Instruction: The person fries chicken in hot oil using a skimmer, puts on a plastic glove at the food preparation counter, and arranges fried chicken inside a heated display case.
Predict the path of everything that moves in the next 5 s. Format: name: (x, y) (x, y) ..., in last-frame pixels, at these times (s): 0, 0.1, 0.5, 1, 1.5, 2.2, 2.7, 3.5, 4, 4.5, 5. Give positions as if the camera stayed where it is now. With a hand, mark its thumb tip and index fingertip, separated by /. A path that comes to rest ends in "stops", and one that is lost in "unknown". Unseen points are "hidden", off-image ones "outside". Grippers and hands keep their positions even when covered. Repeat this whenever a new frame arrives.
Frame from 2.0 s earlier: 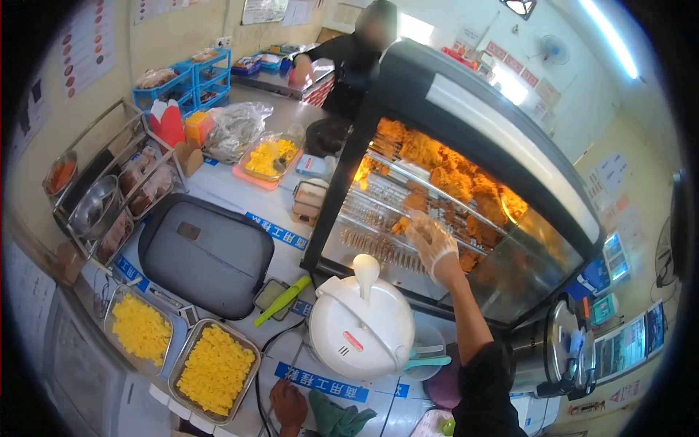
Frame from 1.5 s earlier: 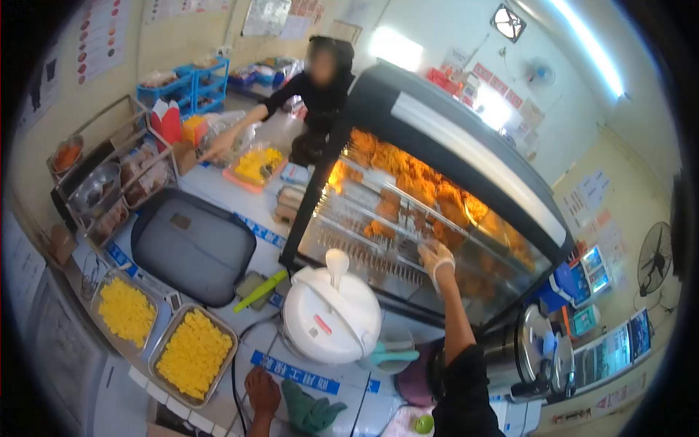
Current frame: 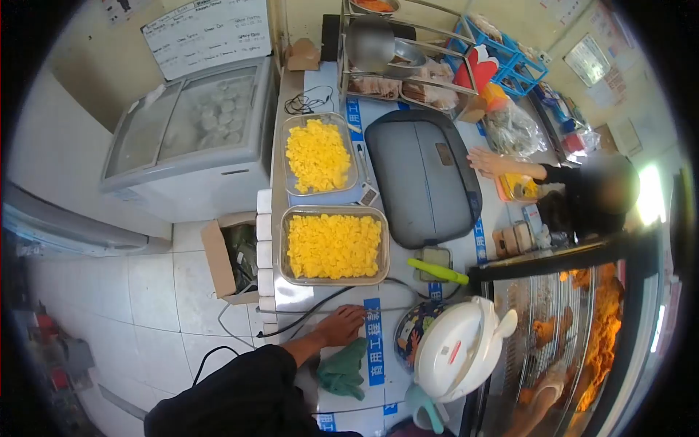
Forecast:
white marker pen with black cap: (362, 162) (362, 162) (362, 162) (362, 162) (362, 162) hidden hidden (515, 168) hidden hidden hidden
left hand: (358, 329)/(363, 321) (357, 330)/(362, 321) (327, 320)/(328, 313) (299, 171)/(283, 162) (288, 160)/(289, 169) (357, 147)/(359, 147) (374, 164)/(375, 166) (516, 166)/(515, 167) (479, 247)/(483, 248) (333, 267)/(334, 273) (310, 416)/(331, 388)
right hand: (559, 366)/(561, 358) (531, 392)/(540, 382) outside/(413, 435) (297, 354)/(306, 343) (296, 298)/(304, 290) (307, 298)/(312, 296) (311, 304)/(318, 299) (329, 318)/(326, 311) (336, 327)/(337, 321) (323, 329)/(317, 335) (396, 389)/(414, 377)

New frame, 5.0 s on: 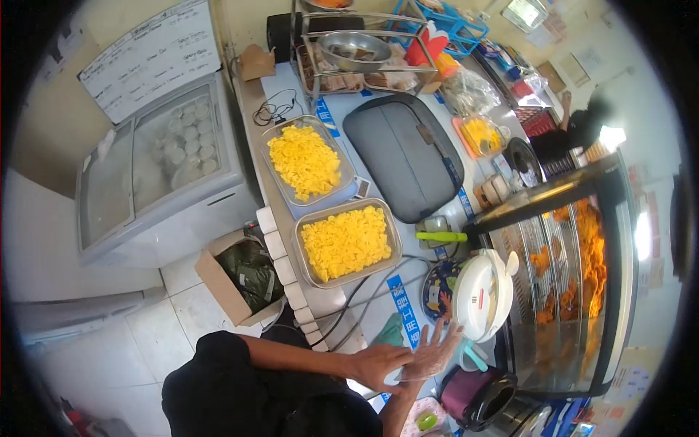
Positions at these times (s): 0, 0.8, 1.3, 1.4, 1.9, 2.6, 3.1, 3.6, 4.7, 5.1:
white marker pen with black cap: hidden (417, 365) hidden hidden hidden hidden hidden (393, 310) (380, 208) (399, 201)
left hand: (404, 392)/(409, 363) (422, 372)/(421, 362) (400, 322)/(399, 307) (400, 320)/(400, 305) (398, 320)/(397, 303) (396, 319)/(397, 299) (396, 319)/(395, 301) (404, 314)/(401, 303) (373, 207)/(371, 205) (394, 207)/(395, 200)
right hand: (457, 342)/(462, 328) (479, 397)/(470, 386) (422, 364)/(430, 363) (423, 364)/(430, 362) (420, 365)/(434, 362) (422, 360)/(431, 357) (418, 359)/(428, 356) (421, 360)/(430, 358) (421, 359)/(434, 358) (418, 362)/(437, 361)

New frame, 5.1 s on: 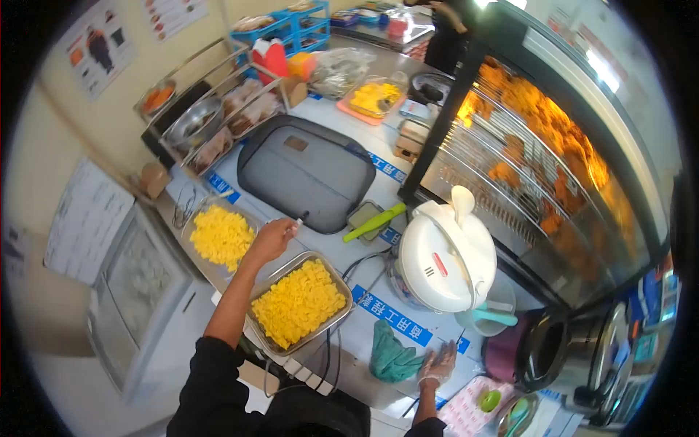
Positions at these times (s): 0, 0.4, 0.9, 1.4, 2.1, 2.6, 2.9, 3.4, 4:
white marker pen with black cap: (297, 223) (322, 126) (353, 95) (369, 80) hidden hidden hidden hidden hidden
left hand: (295, 232)/(294, 225) (321, 125)/(327, 125) (350, 101)/(354, 101) (365, 73)/(368, 74) (376, 341)/(380, 335) (359, 358)/(362, 344) (372, 342)/(375, 331) (379, 329)/(381, 315) (380, 327)/(383, 313)

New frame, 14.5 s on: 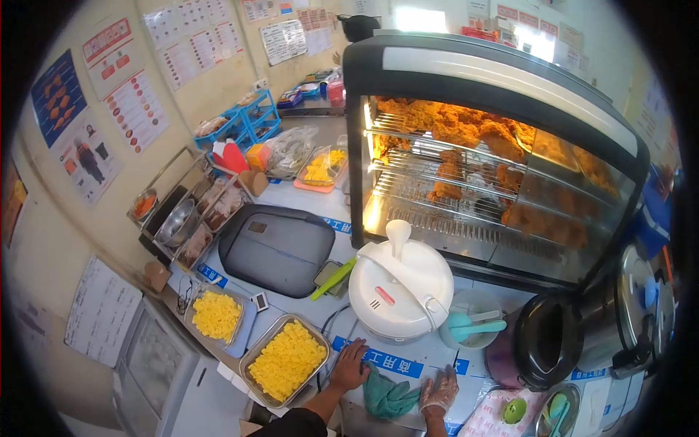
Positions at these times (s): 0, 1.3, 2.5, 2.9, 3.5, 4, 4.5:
right hand: (429, 383)/(442, 373) (431, 385)/(445, 370) (430, 382)/(442, 371) (430, 381)/(442, 372) (429, 381)/(440, 372) (431, 380)/(442, 369) (444, 229)/(458, 210)

